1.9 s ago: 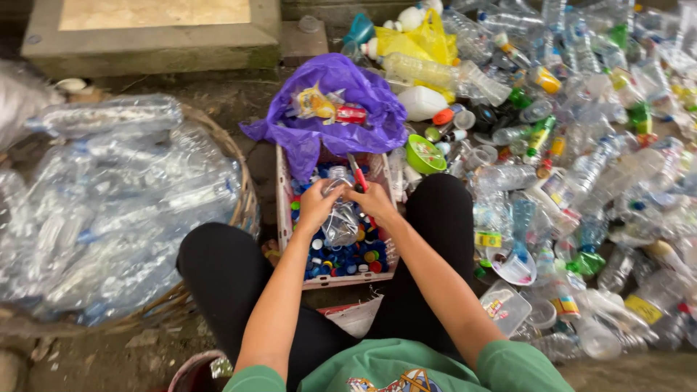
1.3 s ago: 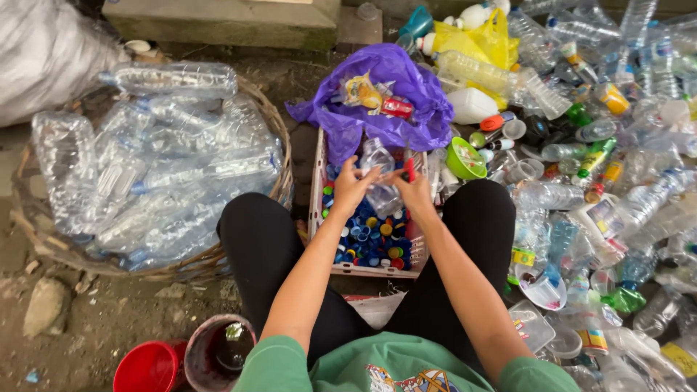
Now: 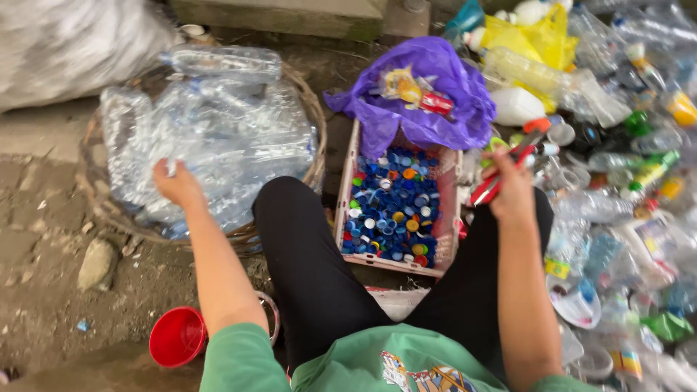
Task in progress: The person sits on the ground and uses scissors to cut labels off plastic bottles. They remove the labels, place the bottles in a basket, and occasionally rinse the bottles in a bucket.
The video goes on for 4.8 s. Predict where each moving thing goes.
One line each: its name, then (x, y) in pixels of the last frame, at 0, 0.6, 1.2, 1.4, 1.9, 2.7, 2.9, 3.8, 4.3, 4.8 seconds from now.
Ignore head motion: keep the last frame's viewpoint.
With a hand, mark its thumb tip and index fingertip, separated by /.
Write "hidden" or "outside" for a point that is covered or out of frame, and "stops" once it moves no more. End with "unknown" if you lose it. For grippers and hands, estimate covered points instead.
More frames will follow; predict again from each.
red utility knife: (501, 174) (576, 362) (534, 339) (531, 328) (505, 323) (555, 360) (560, 385) (475, 370) (493, 374) (609, 273)
clear long-necked bottle with green neck ring: hidden (504, 363) (504, 363) (504, 363) (504, 363) (504, 363) (504, 363) (505, 349) (537, 340) (652, 222)
yellow and white bottle label: hidden (497, 368) (497, 368) (497, 368) (497, 368) (497, 368) (497, 368) (495, 353) (522, 342) (629, 237)
left hand: (180, 160)/(164, 159) (371, 137)/(365, 128) (359, 185)/(350, 175) (357, 185)/(348, 175) (358, 188)/(348, 177) (345, 189)/(337, 179) (343, 186)/(334, 176) (337, 187)/(327, 182) (341, 183)/(329, 177) (364, 168)/(363, 161)
right hand: (501, 148)/(494, 151) (582, 343)/(581, 347) (517, 334)/(523, 336) (516, 321)/(521, 322) (491, 312)/(495, 314) (545, 348)/(549, 351) (552, 373)/(556, 380) (463, 358)/(482, 373) (498, 355)/(491, 353) (574, 256)/(594, 262)

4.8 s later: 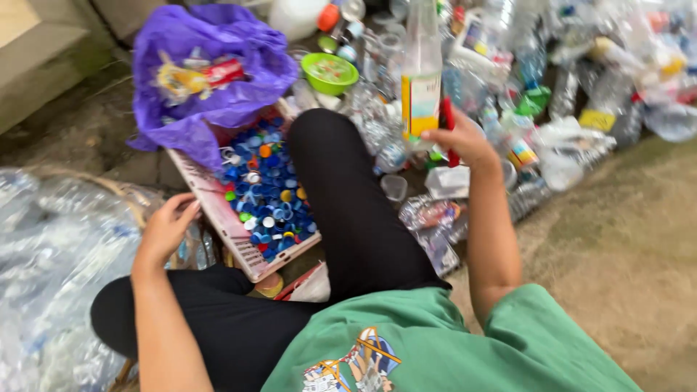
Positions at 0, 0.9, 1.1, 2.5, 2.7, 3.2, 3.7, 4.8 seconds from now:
red utility knife: (449, 128) (237, 158) (251, 111) (241, 112) (242, 94) (257, 116) (246, 110) (251, 115)
clear long-necked bottle with green neck ring: (421, 82) (161, 171) (193, 168) (184, 189) (195, 186) (194, 184) (181, 200) (167, 199)
green bottle cap: hidden (96, 114) (214, 109) (229, 131) (245, 135) (251, 138) (234, 139) (245, 144)
yellow and white bottle label: (421, 103) (190, 191) (187, 191) (169, 207) (178, 202) (175, 198) (164, 216) (146, 215)
left hand: (195, 205)/(193, 197) (205, 168)/(184, 160) (228, 189)/(197, 168) (215, 205)/(195, 175) (215, 206)/(194, 175) (214, 202)/(192, 170) (215, 211)/(199, 179) (190, 215)/(173, 183)
right hand: (416, 136)/(434, 127) (224, 179)/(228, 160) (226, 109)/(234, 116) (245, 136)/(228, 130) (227, 121)/(219, 100) (246, 141)/(253, 130) (244, 152)/(231, 129) (261, 146)/(236, 125)

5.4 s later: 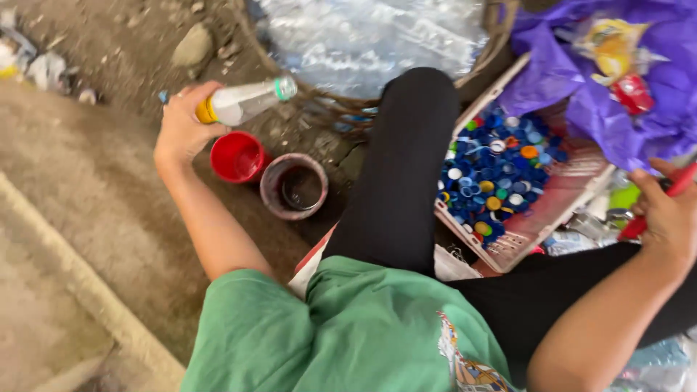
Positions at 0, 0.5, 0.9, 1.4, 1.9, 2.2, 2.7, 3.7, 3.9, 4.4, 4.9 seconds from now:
red utility knife: (670, 194) (631, 216) (630, 205) (632, 183) (629, 174) (624, 174) (630, 176) (630, 188) (611, 187) (577, 193) (535, 189)
clear long-necked bottle with green neck ring: (234, 105) (232, 152) (234, 147) (241, 154) (244, 174) (241, 184) (238, 168) (598, 165) (579, 168) (533, 160) (524, 153)
yellow and white bottle label: (218, 108) (217, 146) (229, 143) (238, 157) (241, 169) (240, 169) (238, 169) (570, 189) (555, 189) (520, 186) (511, 179)
left hand: (224, 133)/(221, 90) (249, 142)/(242, 142) (262, 148)/(252, 137) (262, 146)/(247, 147) (262, 162)/(250, 162) (255, 174)/(245, 175) (256, 166)/(242, 163) (603, 172)/(595, 153) (595, 145)/(574, 139) (587, 95)/(567, 101) (579, 90)/(547, 97)
right hand: (637, 177)/(655, 162) (624, 165)/(632, 156) (612, 164)/(628, 155) (613, 164)/(616, 164) (608, 165)/(623, 158) (604, 168)/(621, 161) (615, 169)/(626, 163) (587, 183)/(620, 176) (575, 182)/(601, 178) (569, 200)/(573, 195) (525, 200)/(544, 198)

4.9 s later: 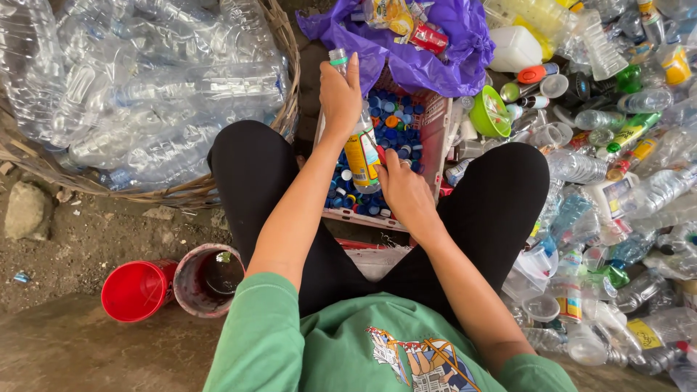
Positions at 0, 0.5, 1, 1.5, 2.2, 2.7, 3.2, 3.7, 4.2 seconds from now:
red utility knife: (380, 156) (375, 157) (379, 175) (385, 191) (378, 163) (382, 163) (392, 161) (411, 166) (401, 180)
clear long-necked bottle with green neck ring: (356, 128) (352, 124) (342, 115) (339, 109) (339, 112) (338, 114) (342, 117) (358, 126) (367, 127)
yellow and white bottle label: (362, 156) (360, 150) (352, 142) (353, 133) (351, 136) (351, 136) (357, 135) (377, 145) (376, 150)
left hand: (355, 58)/(342, 74) (341, 52)/(330, 69) (322, 40)/(314, 58) (304, 30)/(304, 46) (314, 32)/(314, 48) (303, 39)/(304, 59) (307, 35)/(310, 51) (340, 33)/(355, 53) (321, 34)/(343, 49)
right hand: (379, 169)/(392, 158) (375, 171)/(389, 165) (378, 189)/(390, 180) (385, 205)/(397, 200) (385, 173)/(382, 152) (384, 172)/(381, 154) (396, 164)/(388, 154) (402, 155)/(394, 156) (392, 172)/(397, 174)

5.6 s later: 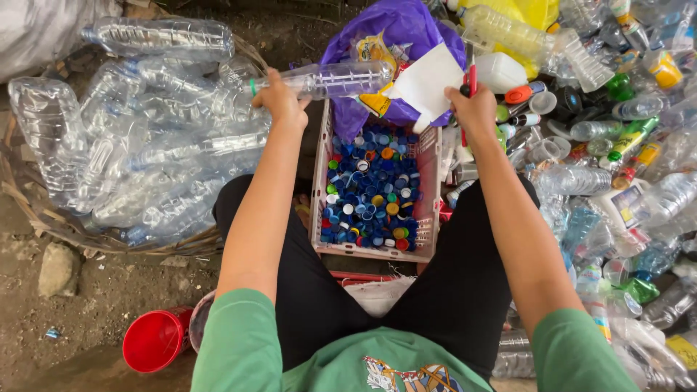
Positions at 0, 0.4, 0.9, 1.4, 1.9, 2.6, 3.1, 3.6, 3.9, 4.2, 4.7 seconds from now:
red utility knife: (469, 89) (436, 96) (393, 118) (393, 126) (388, 144) (431, 97) (431, 78) (398, 134) (395, 146) (380, 156) (368, 180)
clear long-necked bottle with green neck ring: (325, 82) (331, 78) (332, 96) (340, 104) (337, 107) (334, 113) (333, 117) (347, 137) (342, 131) stops
yellow and white bottle label: (419, 87) (402, 79) (395, 109) (379, 142) (374, 163) (405, 102) (348, 44) stops
left hand: (271, 72)/(271, 88) (296, 42)/(277, 56) (300, 42)/(298, 76) (336, 58)/(327, 70) (340, 70)/(327, 68) (324, 66)/(313, 78) (323, 69)/(314, 83) (327, 63)/(330, 89) (318, 60)/(328, 81) (324, 59)/(337, 83) (337, 60)/(345, 72)
right hand: (449, 92)/(456, 94) (411, 92)/(420, 87) (373, 132)/(384, 106) (373, 142)/(384, 140) (371, 149)/(374, 154) (414, 93)/(416, 93) (423, 76)/(421, 79) (388, 147)/(393, 130) (390, 158)/(394, 140) (377, 165)/(380, 151) (366, 187)/(371, 173)

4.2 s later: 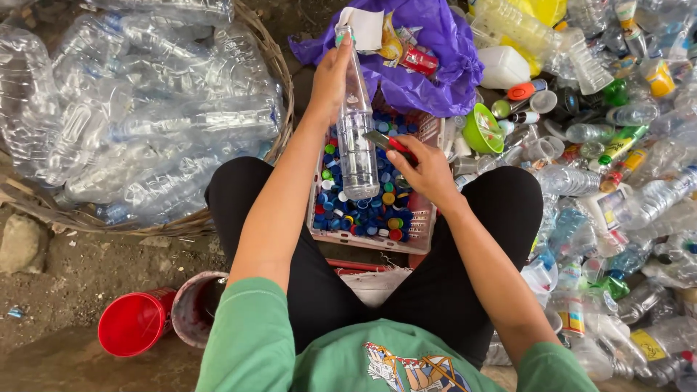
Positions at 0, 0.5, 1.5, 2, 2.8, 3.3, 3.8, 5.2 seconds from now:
red utility knife: (394, 146) (378, 170) (389, 154) (388, 156) (381, 162) (384, 165) (420, 150) (399, 140)
clear long-necked bottle with green neck ring: (354, 120) (353, 117) (354, 127) (355, 126) (353, 125) (355, 122) (347, 146) (356, 171)
left hand: (345, 40)/(353, 67) (360, 41)/(363, 56) (371, 48)/(376, 70) (374, 48)/(379, 59) (372, 48)/(376, 66) (367, 44)/(369, 69) (382, 95)/(363, 98) (379, 159)/(360, 151)
right hand: (391, 155)/(394, 141) (376, 177)/(382, 164) (385, 159)/(393, 148) (382, 160)/(391, 152) (379, 166)/(387, 156) (380, 173)/(386, 162) (419, 136)/(424, 131) (396, 141)/(400, 141)

